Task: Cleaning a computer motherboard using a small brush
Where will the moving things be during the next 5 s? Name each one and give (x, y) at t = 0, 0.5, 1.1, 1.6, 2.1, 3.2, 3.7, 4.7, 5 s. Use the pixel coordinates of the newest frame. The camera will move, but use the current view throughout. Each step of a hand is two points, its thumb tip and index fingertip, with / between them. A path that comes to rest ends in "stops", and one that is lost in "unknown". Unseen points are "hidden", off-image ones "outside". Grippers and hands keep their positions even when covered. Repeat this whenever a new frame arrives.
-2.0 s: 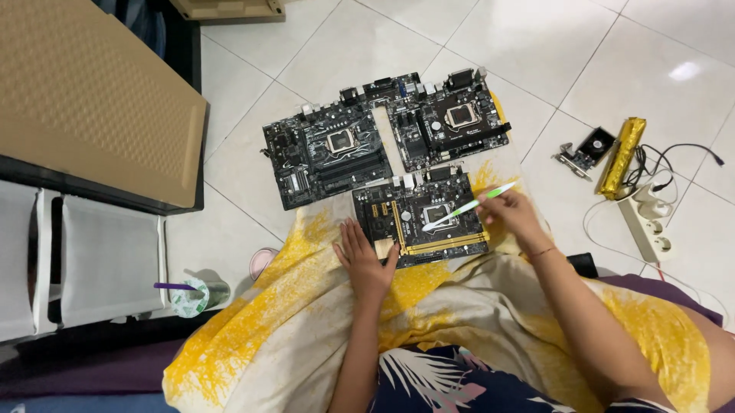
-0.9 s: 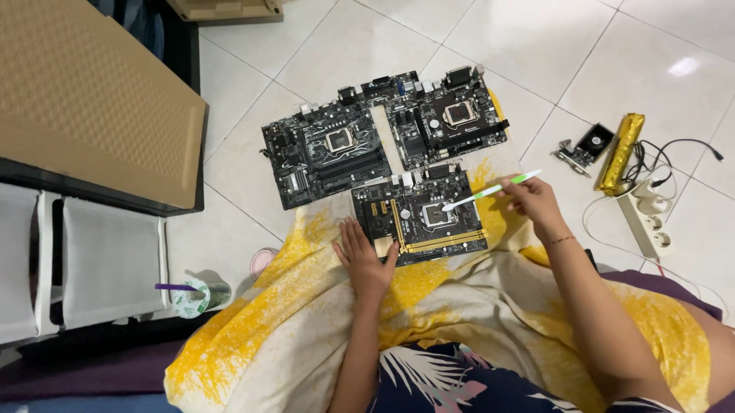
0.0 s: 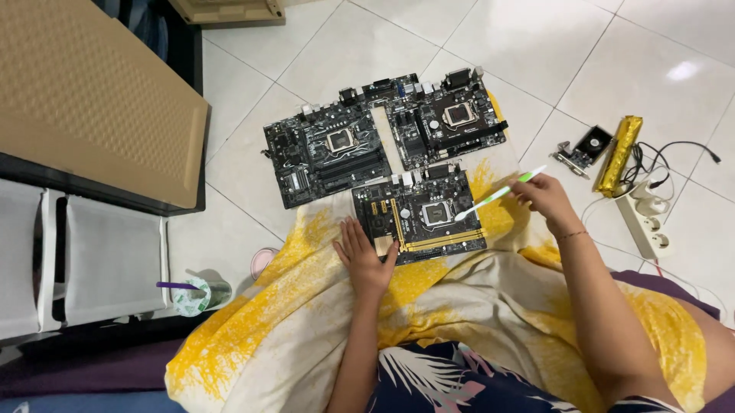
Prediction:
white and green toothbrush: (501, 193) (499, 196) (485, 197) (501, 183) (493, 185) (464, 194) (472, 185) (502, 176) (472, 193)
left hand: (399, 243)/(357, 220) (398, 243)/(356, 219) (398, 242)/(356, 219) (397, 241)/(356, 218) (398, 243)/(356, 220) (398, 243)/(357, 220) (398, 242)/(356, 220) (397, 242)/(358, 218) (408, 240)/(380, 211)
right hand: (507, 186)/(511, 187) (507, 190)/(510, 190) (499, 190)/(500, 192) (511, 176)/(516, 176) (501, 179)/(505, 180) (477, 189)/(479, 185) (484, 180)/(488, 179) (513, 173)/(516, 172) (485, 185)/(487, 189)

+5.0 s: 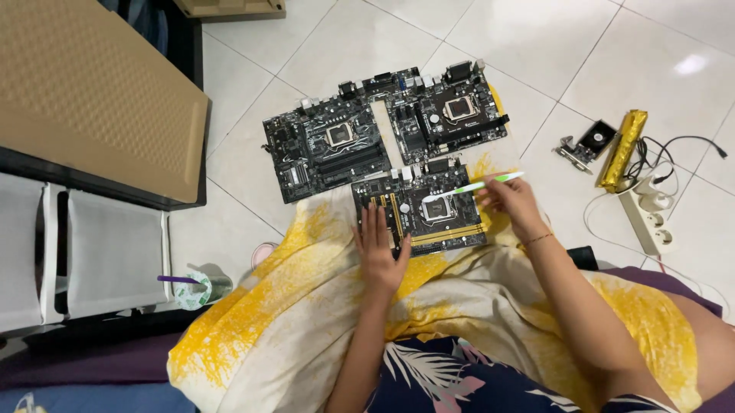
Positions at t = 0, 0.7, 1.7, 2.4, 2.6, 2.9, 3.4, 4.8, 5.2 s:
left hand: (408, 233)/(381, 204) (422, 242)/(390, 211) stops

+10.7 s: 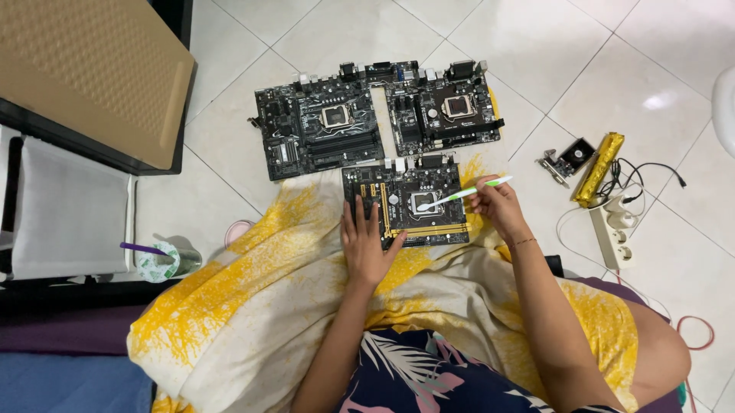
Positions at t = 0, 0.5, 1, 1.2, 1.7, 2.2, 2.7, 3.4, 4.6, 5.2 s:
white and green toothbrush: (465, 193) (466, 189) (467, 190) (465, 190) (465, 191) (466, 188) (452, 190) (478, 185) (475, 214) (479, 205)
right hand: (480, 185)/(479, 182) (481, 182)/(481, 179) (482, 181)/(482, 178) (481, 183)/(480, 180) (480, 183)/(480, 180) (480, 182)/(480, 178) (471, 183)/(470, 184) (492, 179)/(491, 180) (491, 214)/(487, 211) (491, 201)/(490, 200)

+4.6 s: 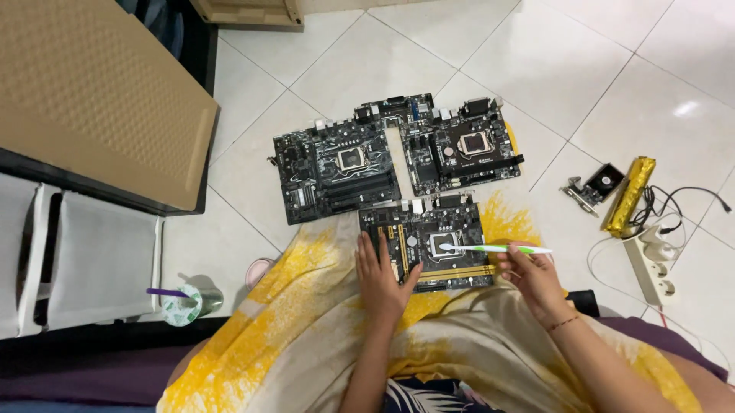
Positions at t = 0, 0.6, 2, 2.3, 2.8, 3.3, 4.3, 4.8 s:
white and green toothbrush: (495, 249) (499, 240) (489, 239) (482, 245) (496, 237) (479, 241) (492, 235) (479, 240)
right hand: (512, 249)/(508, 246) (511, 237)/(510, 235) (502, 234)/(501, 234) (497, 238)/(497, 237) (507, 232)/(506, 233) (497, 234)/(495, 236) (505, 228)/(504, 231) (495, 233)/(495, 235)

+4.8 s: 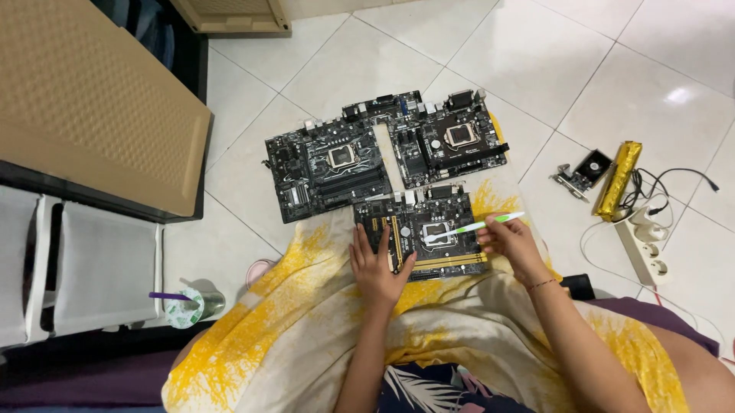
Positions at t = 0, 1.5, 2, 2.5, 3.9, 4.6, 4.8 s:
white and green toothbrush: (474, 226) (484, 225) (491, 222) (477, 224) (490, 220) (486, 222) (479, 223)
right hand: (489, 218)/(490, 221) (498, 218)/(498, 217) (504, 215)/(506, 215) (496, 217)/(496, 217) (502, 214)/(502, 211) (499, 214)/(498, 212) (494, 215)/(494, 212)

